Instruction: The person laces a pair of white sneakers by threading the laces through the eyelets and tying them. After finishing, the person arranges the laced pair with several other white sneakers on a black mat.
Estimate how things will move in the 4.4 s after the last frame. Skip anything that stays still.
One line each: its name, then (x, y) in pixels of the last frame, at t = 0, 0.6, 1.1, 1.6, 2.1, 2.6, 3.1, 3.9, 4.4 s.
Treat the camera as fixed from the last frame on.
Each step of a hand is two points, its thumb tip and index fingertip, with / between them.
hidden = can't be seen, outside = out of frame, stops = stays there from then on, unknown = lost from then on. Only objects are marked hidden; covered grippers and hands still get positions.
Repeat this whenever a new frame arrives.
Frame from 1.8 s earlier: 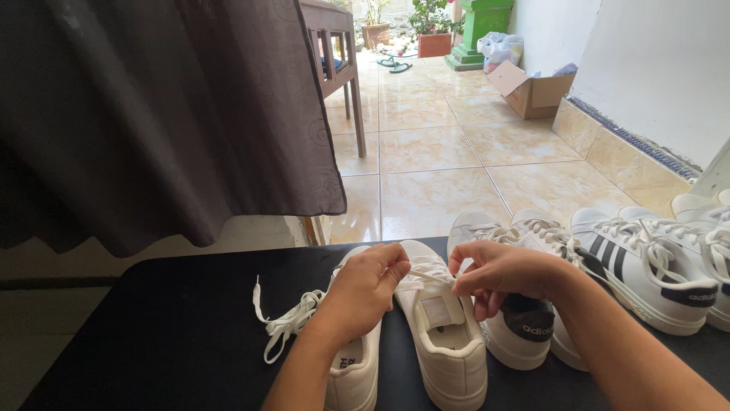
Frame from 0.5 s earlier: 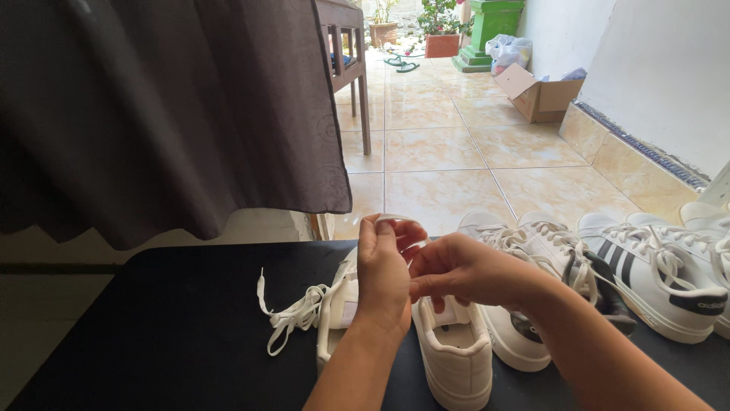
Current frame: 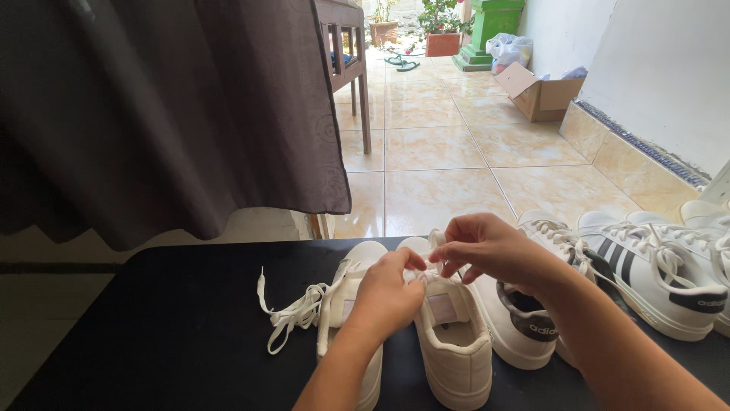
plain white sneaker: (451, 325) (446, 321) (442, 322) (443, 324) (443, 325) (439, 322) (438, 318) (435, 321) (428, 318)
white shoelace: (432, 263) (433, 265) (415, 269) (415, 274) (414, 272) (408, 264) (423, 264) (395, 261) (392, 257)
left hand: (421, 276)/(420, 263) (423, 282)/(418, 284) (420, 287)/(414, 281) (418, 289)/(412, 286) (416, 285)/(401, 279) (411, 284)/(396, 258) (416, 279)/(397, 247) (352, 219)/(380, 239) (340, 235)/(346, 239)
right hand: (436, 252)/(444, 257) (433, 247)/(429, 238) (407, 262)/(404, 255) (407, 266)/(401, 260) (415, 273)/(413, 273) (421, 287)/(430, 287) (453, 204)/(439, 223) (407, 293)/(397, 284) (438, 271)/(415, 271)

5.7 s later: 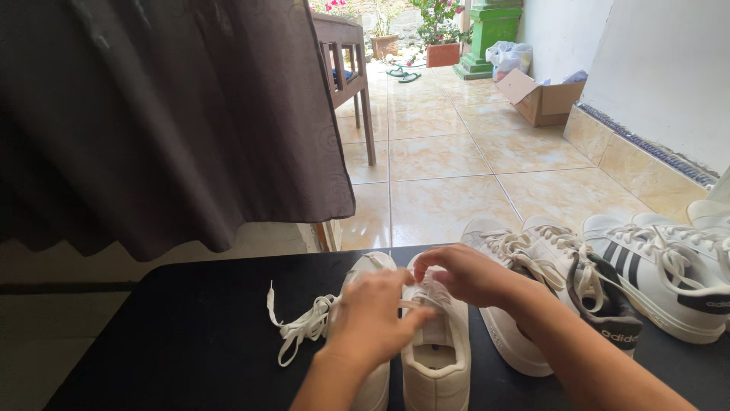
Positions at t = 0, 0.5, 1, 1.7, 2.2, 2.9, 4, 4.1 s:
plain white sneaker: (437, 337) (424, 328) (424, 328) (432, 334) (430, 334) (429, 332) (434, 327) (434, 328)
white shoelace: (424, 297) (431, 273) (447, 240) (434, 278) (434, 279) (434, 280) (392, 272) (396, 273)
left hand: (427, 316)/(407, 288) (399, 292)/(397, 282) (419, 238)/(431, 250) (438, 321)/(440, 306) (436, 316)/(433, 309) (437, 315)/(430, 309) (290, 229)/(301, 232) (319, 234)/(327, 240)
right hand: (428, 282)/(418, 279) (465, 248)/(469, 254) (505, 238)/(501, 259) (455, 276)/(457, 276) (451, 289)/(453, 292) (449, 299)/(451, 293) (447, 310)/(437, 294) (439, 306)/(433, 297)

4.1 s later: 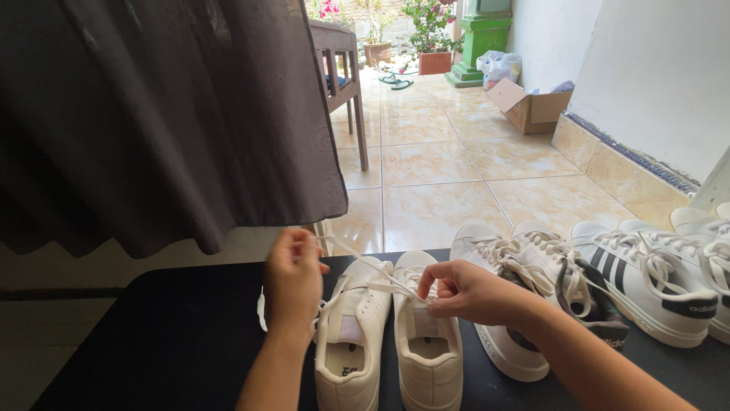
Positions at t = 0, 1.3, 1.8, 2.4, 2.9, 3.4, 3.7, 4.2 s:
plain white sneaker: (425, 333) (450, 343) stops
white shoelace: (388, 279) (433, 275) (431, 283) (438, 297) (446, 305) stops
left hand: (311, 239)/(319, 245) (425, 269)/(430, 280) (425, 275)/(430, 286) (442, 284)/(450, 295) (437, 292)/(428, 289) (426, 323)/(410, 319) (406, 263)/(422, 289) (416, 272)/(428, 280)
right hand: (431, 312)/(425, 303) (428, 248)/(424, 263) (427, 254)/(425, 272) (436, 274)/(435, 282) (449, 287)/(444, 291) (474, 288)/(480, 288) (467, 283)/(468, 280) (462, 247)/(456, 248)

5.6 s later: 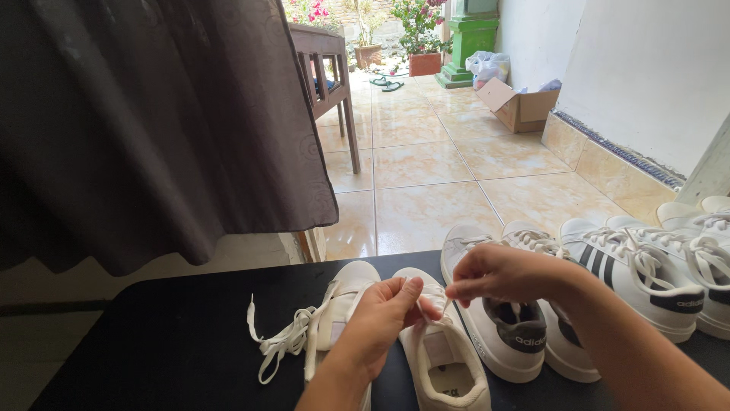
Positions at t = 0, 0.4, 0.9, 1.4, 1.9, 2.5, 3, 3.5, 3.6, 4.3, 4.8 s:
plain white sneaker: (440, 347) (440, 347) (440, 347) (440, 347) (440, 347) (440, 347) (440, 347) (440, 347) (440, 347) (433, 316) (392, 302)
white shoelace: (435, 308) (448, 298) (450, 314) (438, 301) (438, 314) (445, 321) (442, 317) (423, 270) stops
white shoelace: (284, 340) (284, 340) (284, 340) (284, 340) (284, 340) (284, 340) (284, 340) (284, 340) (284, 340) (284, 340) (293, 324)
left hand: (419, 279)/(428, 298) (445, 303)/(441, 299) (441, 302)/(445, 303) (437, 288)/(428, 294) (432, 293)/(421, 296) (436, 299)/(438, 294) (438, 334)/(428, 326) (416, 324)/(407, 306) (400, 306)/(392, 301) (336, 284)/(326, 283) (293, 329)/(284, 319)
right hand: (450, 295)/(465, 309) (438, 276)/(432, 289) (425, 281)/(424, 285) (440, 297)/(431, 303) (441, 308)/(442, 305) (437, 297)/(438, 303) (447, 303)/(445, 300) (454, 275)/(456, 275) (464, 288)/(476, 299) (452, 289)/(468, 285) (341, 327)/(382, 312)

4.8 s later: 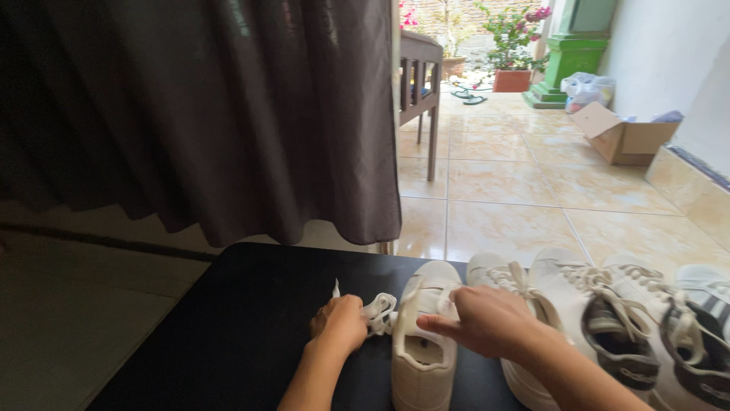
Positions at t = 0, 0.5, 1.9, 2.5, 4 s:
plain white sneaker: (427, 333) (389, 339) (398, 338) (401, 344) (420, 363)
white shoelace: (374, 313) (327, 335) (455, 247) (434, 293) (477, 332)
left hand: (370, 318)/(361, 307) (384, 258)/(389, 274) (391, 266)/(387, 292) (404, 282)/(400, 300) (443, 335)/(444, 326)
right hand: (426, 326)/(466, 320) (394, 309)/(396, 266) (517, 238)/(502, 240) (422, 284)/(429, 289) (468, 325)/(468, 319)

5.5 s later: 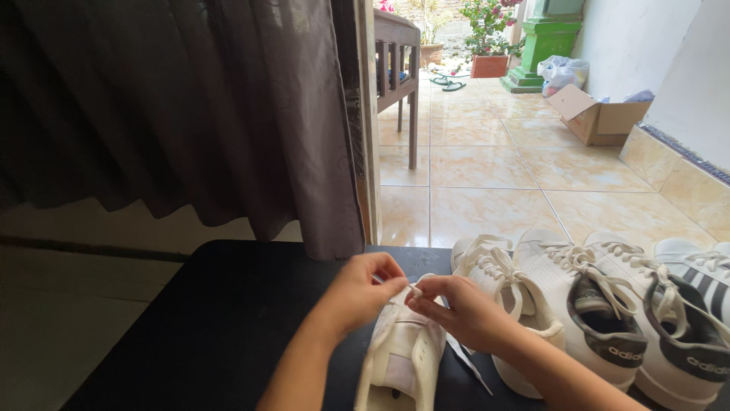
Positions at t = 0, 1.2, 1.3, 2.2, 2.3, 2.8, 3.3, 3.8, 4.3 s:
plain white sneaker: (404, 354) (398, 358) (398, 358) (412, 359) (411, 356) (404, 351) (406, 351) (407, 349) (386, 339)
white shoelace: (416, 297) (391, 306) (390, 306) (329, 325) (356, 338) (333, 284) (343, 272) (419, 311) (442, 294)
left hand: (404, 280)/(400, 283) (382, 308)/(386, 305) (382, 301)/(385, 307) (289, 258)/(291, 259) (380, 287)/(380, 283) (301, 238)/(307, 251) (309, 241)/(322, 255) (394, 304)/(390, 298) (351, 267)/(353, 283)
right hand: (408, 303)/(407, 302) (394, 303)/(399, 302) (390, 309)/(396, 303) (401, 315)/(393, 299) (398, 312)/(390, 298) (399, 307)/(391, 294) (434, 318)/(444, 309) (444, 330)/(442, 302) (462, 271)/(450, 264)

